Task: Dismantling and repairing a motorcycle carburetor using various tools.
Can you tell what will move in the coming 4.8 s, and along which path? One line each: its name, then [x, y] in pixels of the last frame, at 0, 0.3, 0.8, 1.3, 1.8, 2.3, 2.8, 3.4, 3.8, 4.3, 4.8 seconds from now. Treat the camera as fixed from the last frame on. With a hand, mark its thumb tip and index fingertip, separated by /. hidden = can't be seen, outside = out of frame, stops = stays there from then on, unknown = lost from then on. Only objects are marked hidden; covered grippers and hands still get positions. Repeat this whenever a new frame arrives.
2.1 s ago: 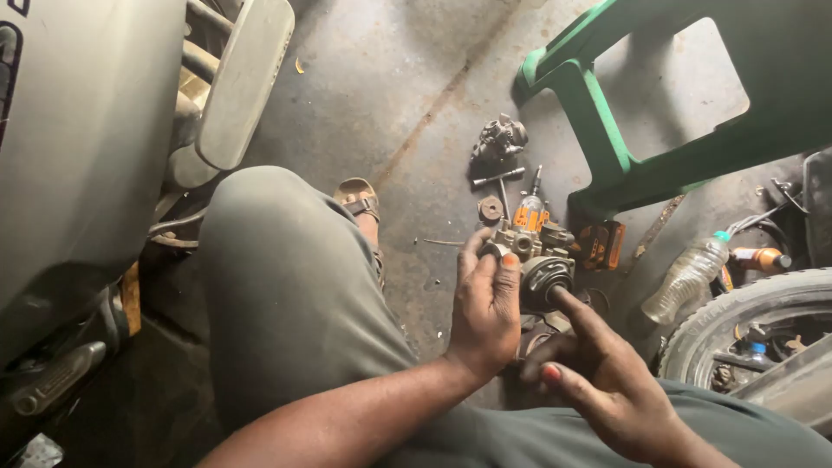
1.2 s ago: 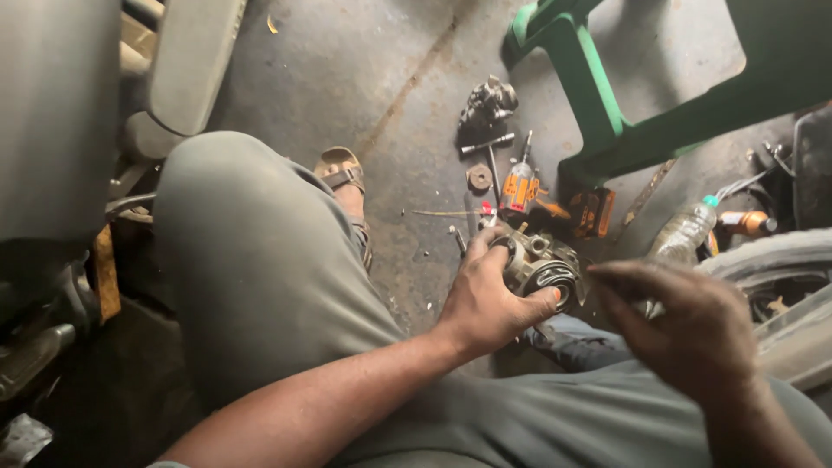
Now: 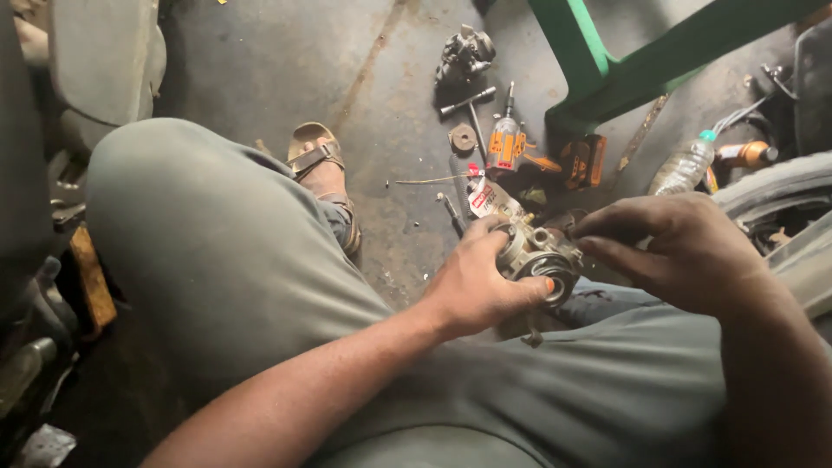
carburetor body with black diaphragm: [538, 264] [536, 267] [535, 241] [515, 218] [504, 215] [511, 218] [515, 224] [507, 216] [504, 217] [506, 215] [513, 230]
left hand: [546, 288]/[519, 241] [542, 285]/[515, 234] [522, 231]/[539, 222] [497, 211]/[517, 207] [493, 210]/[512, 205] [509, 213]/[514, 208] [522, 223]/[519, 216] [505, 211]/[510, 206] [509, 216]/[508, 208] [511, 217]/[506, 208] [484, 197]/[509, 221]
right hand: [580, 250]/[582, 230] [564, 254]/[570, 242] [592, 260]/[581, 232] [590, 266]/[562, 236] [563, 266]/[540, 241] [558, 248]/[562, 213] [532, 261]/[534, 201] [562, 265]/[542, 240] [567, 243]/[555, 224] [563, 261]/[546, 240] [575, 246]/[567, 226]

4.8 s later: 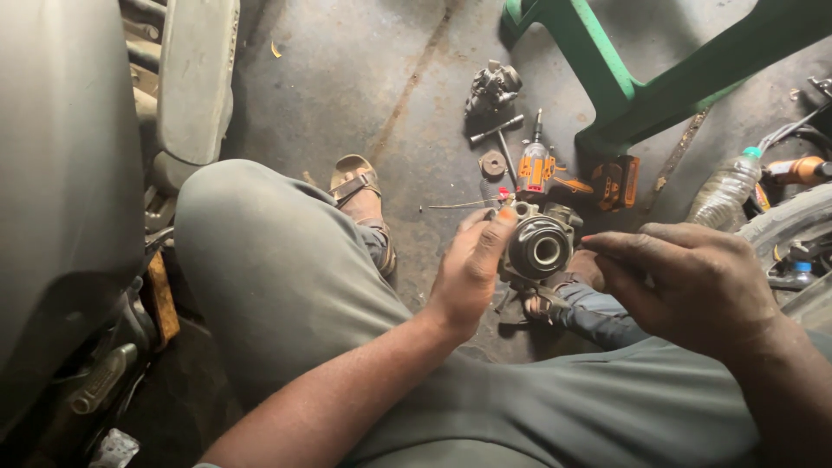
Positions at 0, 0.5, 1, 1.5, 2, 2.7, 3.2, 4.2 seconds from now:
carburetor body with black diaphragm: [538, 247] [544, 254] [544, 249] [463, 138] [457, 115] [450, 124] [452, 125] [461, 133]
left hand: [508, 218]/[536, 239] [543, 249]/[546, 227] [539, 240]/[546, 224] [441, 122]/[464, 121] [434, 93]/[457, 114] [435, 102]/[454, 116] [438, 106]/[458, 113] [454, 115]/[464, 125]
right hand: [601, 262]/[591, 242] [613, 251]/[608, 226] [620, 225]/[611, 215] [674, 201]/[672, 181] [585, 240]/[586, 226] [547, 302]/[541, 280] [544, 295]/[542, 277] [490, 236]/[505, 234]

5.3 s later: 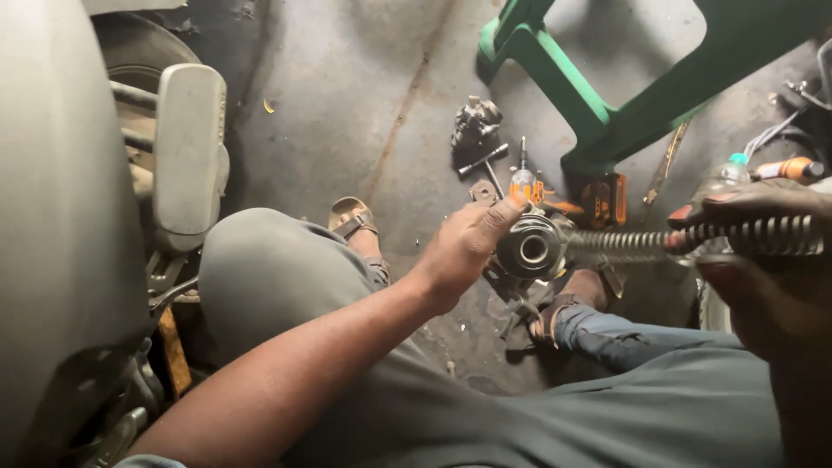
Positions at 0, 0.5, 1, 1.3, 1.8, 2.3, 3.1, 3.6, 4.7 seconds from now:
carburetor body with black diaphragm: [530, 247] [536, 264] [534, 267] [535, 267] [530, 262] [522, 256] [420, 216] [398, 213] [467, 212]
long coil spring: [689, 239] [666, 260] [647, 268] [639, 271] [595, 279] [593, 279] [442, 287] [460, 274] [485, 180]
round metal carburetor cap: [484, 192] [484, 192] [484, 192] [484, 192] [484, 192] [484, 192] hidden hidden [658, 214]
left hand: [513, 201]/[530, 239] [523, 209]/[523, 248] [524, 209]/[527, 255] [522, 210]/[520, 259] [516, 207]/[521, 252] [504, 199]/[521, 244] [375, 177]/[418, 193] [352, 180]/[388, 180] [438, 166]/[481, 200]
right hand: [712, 252]/[721, 209] [676, 281]/[691, 225] [657, 281]/[674, 233] [650, 289]/[673, 236] [592, 297]/[617, 249] [578, 294]/[588, 233] [520, 229]/[518, 203] [482, 225]/[471, 207] [687, 241]/[661, 180]

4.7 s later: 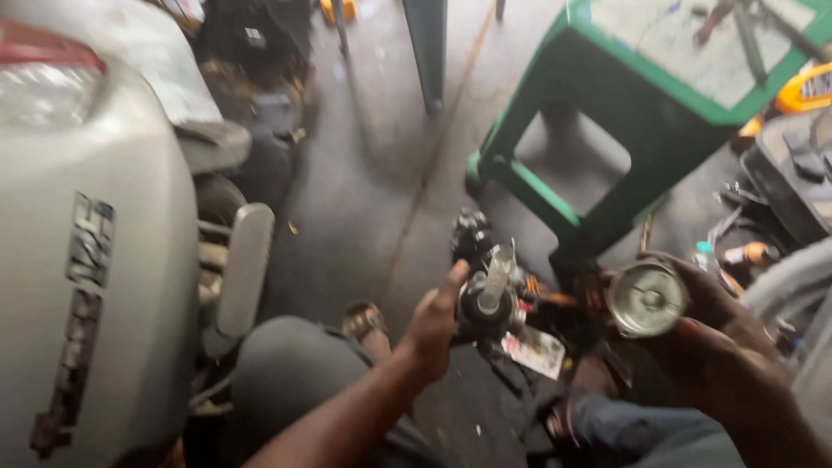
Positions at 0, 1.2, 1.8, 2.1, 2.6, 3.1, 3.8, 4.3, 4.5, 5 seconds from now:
carburetor body with black diaphragm: [486, 304] [503, 311] [505, 312] [510, 315] [510, 319] [510, 319] [500, 317] stops
long coil spring: [498, 276] [546, 313] [530, 313] [524, 318] [519, 320] [514, 322] [511, 318] [510, 319] [508, 328] [528, 319]
round metal carburetor cap: [646, 298] [602, 315] [569, 314] [557, 315] [550, 316] [541, 316] [542, 304] [540, 307] [531, 314] [553, 290]
left hand: [459, 266]/[496, 293] [485, 271]/[512, 297] [489, 272]/[504, 308] [501, 279]/[504, 316] [517, 293]/[510, 321] [517, 295]/[505, 323] [510, 288]/[505, 318] [513, 291]/[501, 323] [514, 291]/[496, 327] [512, 293]/[507, 316]
right hand: [674, 320]/[643, 269] [618, 357]/[614, 287] [573, 345]/[572, 292] [562, 347]/[557, 295] [554, 345]/[545, 297] [542, 349]/[536, 300] [547, 337]/[535, 288] [543, 341]/[531, 290] [535, 350]/[519, 295] [555, 322]/[551, 269]

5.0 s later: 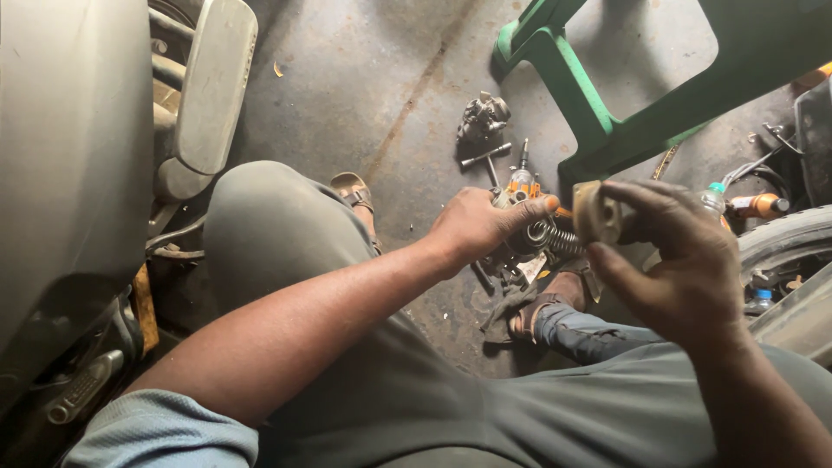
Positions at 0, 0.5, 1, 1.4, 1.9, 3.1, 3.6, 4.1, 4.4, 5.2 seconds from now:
carburetor body with black diaphragm: [526, 226] [522, 221] [516, 223] [518, 223] [524, 222] [515, 245] [521, 234] [523, 223] [521, 216] [519, 213]
long coil spring: [559, 239] [568, 223] [562, 225] [545, 226] [538, 224] [539, 241] [566, 231] [575, 226] [571, 220] [551, 217]
round metal carburetor cap: [595, 214] [621, 215] [618, 213] [587, 220] [579, 222] [587, 244] [628, 219] [649, 216] [642, 216] [593, 213]
left hand: [550, 206]/[528, 233] [545, 198]/[525, 227] [540, 195]/[525, 221] [544, 197]/[521, 227] [510, 158]/[507, 219] [532, 209]/[513, 243] [536, 206]/[523, 236] [540, 196]/[525, 229] [541, 190]/[518, 226] [549, 197]/[520, 230]
right hand: [594, 248]/[614, 185] [639, 242]/[638, 185] [642, 237]/[634, 182] [585, 255]/[606, 195] [573, 259]/[592, 196] [573, 277]/[602, 212] [650, 239]/[636, 191] [707, 222]/[659, 175] [668, 245]/[657, 177] [589, 249]/[607, 193]

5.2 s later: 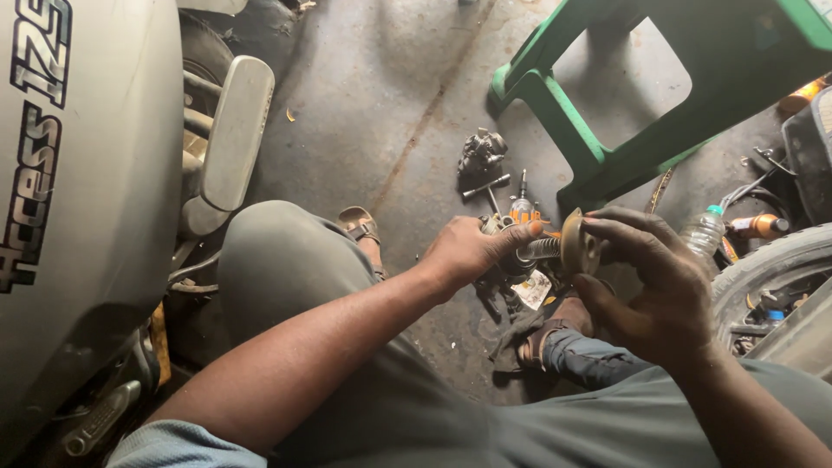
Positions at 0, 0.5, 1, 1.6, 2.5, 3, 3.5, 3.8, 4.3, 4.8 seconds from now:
long coil spring: [542, 248] [533, 250] [527, 250] [527, 248] [523, 251] [546, 242] [555, 241] [555, 248] stops
round metal carburetor cap: [580, 244] [566, 246] [561, 244] [564, 240] [557, 241] [584, 235] [592, 231] stops
left hand: [539, 230]/[515, 261] [539, 231]/[517, 257] [537, 230]/[515, 259] [534, 223]/[513, 256] [533, 221]/[515, 256] [530, 219]/[509, 254] [533, 231]/[506, 261] [530, 240]/[517, 255] stops
right hand: [580, 278]/[590, 225] [564, 278]/[572, 223] [551, 277]/[562, 222] [554, 273]/[565, 220] [548, 273]/[560, 221] [593, 263]/[601, 211] [602, 254]/[606, 205] [599, 251]/[605, 203] [613, 248]/[605, 202] [607, 256]/[609, 204]

